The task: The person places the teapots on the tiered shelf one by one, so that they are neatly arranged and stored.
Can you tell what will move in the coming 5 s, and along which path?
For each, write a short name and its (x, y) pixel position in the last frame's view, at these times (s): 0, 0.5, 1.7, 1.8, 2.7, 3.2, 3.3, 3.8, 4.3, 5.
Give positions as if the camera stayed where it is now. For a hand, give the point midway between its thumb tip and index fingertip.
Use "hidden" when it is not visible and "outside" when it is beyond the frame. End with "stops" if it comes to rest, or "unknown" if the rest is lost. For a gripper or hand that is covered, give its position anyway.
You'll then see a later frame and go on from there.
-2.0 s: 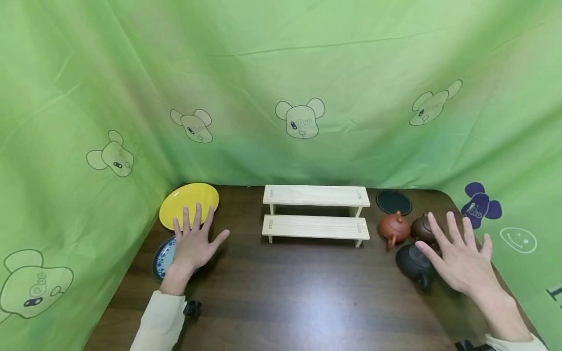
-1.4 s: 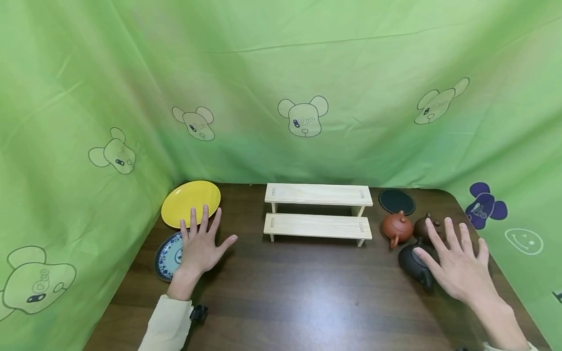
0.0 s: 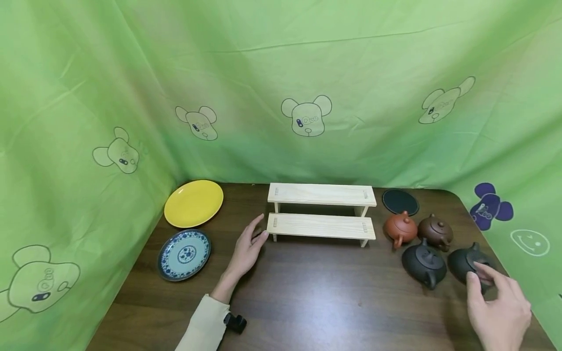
black clay teapot: (470, 265) (470, 265) (473, 268) (473, 268) (481, 272) (486, 268) (485, 267) (468, 254) (434, 237) (394, 221)
right hand: (484, 271) (501, 291) (483, 293) (483, 292) (487, 293) (488, 292) (487, 290) (472, 282) (441, 270) (402, 252)

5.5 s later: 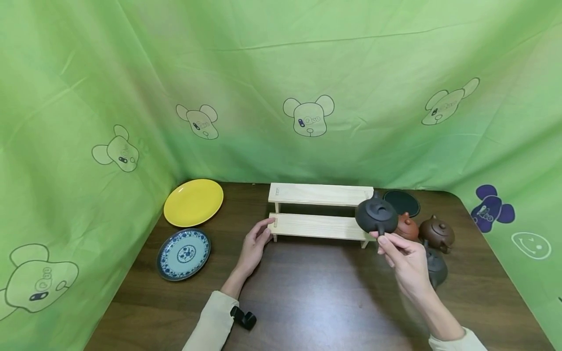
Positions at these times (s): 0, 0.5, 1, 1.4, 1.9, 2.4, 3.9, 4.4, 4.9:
black clay teapot: (377, 216) (360, 210) (346, 203) (335, 200) (324, 197) (312, 194) (297, 187) stops
right hand: (383, 242) (364, 233) (349, 224) (339, 221) (324, 214) (312, 211) (295, 203) (295, 203) (300, 205)

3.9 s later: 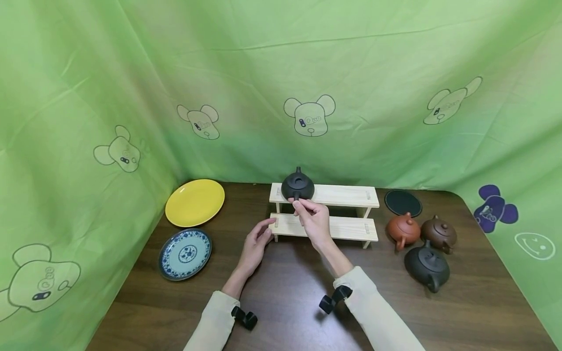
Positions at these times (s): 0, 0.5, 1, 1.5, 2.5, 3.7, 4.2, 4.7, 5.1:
right hand: (296, 203) (296, 203) (301, 205) (306, 209) (327, 222) (377, 251) (393, 267) (414, 275) (437, 282)

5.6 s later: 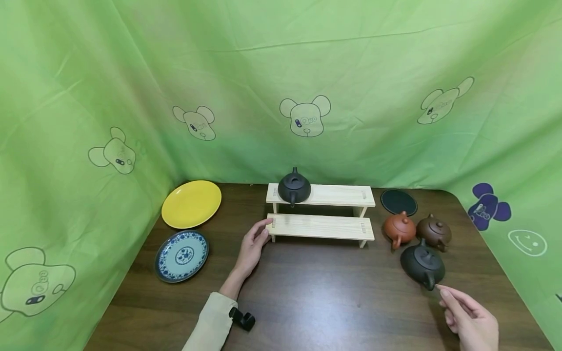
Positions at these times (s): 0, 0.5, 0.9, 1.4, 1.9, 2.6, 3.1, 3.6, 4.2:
black clay teapot: (422, 264) (422, 264) (422, 263) (421, 263) (422, 265) (426, 265) (430, 261) (425, 250) (411, 232)
right hand: (446, 292) (435, 291) (425, 287) (427, 283) (428, 285) (433, 286) (435, 289) (431, 277) (420, 264)

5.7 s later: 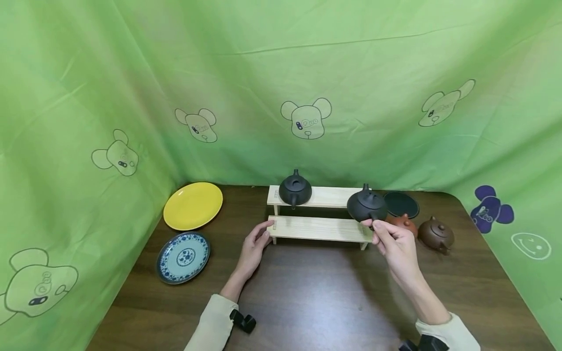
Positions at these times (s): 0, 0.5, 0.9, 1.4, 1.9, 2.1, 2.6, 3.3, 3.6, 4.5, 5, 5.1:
black clay teapot: (367, 206) (359, 200) (354, 198) (352, 194) stops
right hand: (375, 229) (364, 220) (357, 216) (354, 211) (353, 206) (354, 205) (355, 205) (364, 208) (367, 213) (388, 235) (403, 245) (404, 246)

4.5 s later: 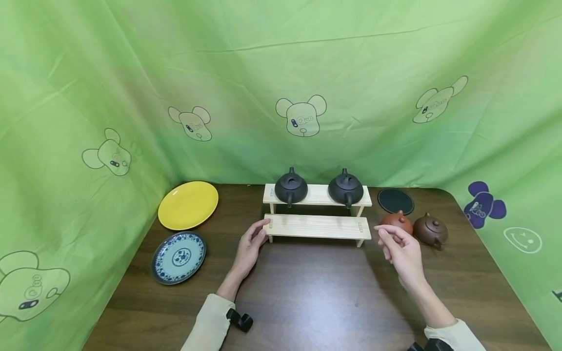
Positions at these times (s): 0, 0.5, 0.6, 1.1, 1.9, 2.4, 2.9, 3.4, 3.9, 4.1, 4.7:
right hand: (383, 231) (398, 241) (400, 242) (403, 245) (398, 245) (403, 242) (405, 244) stops

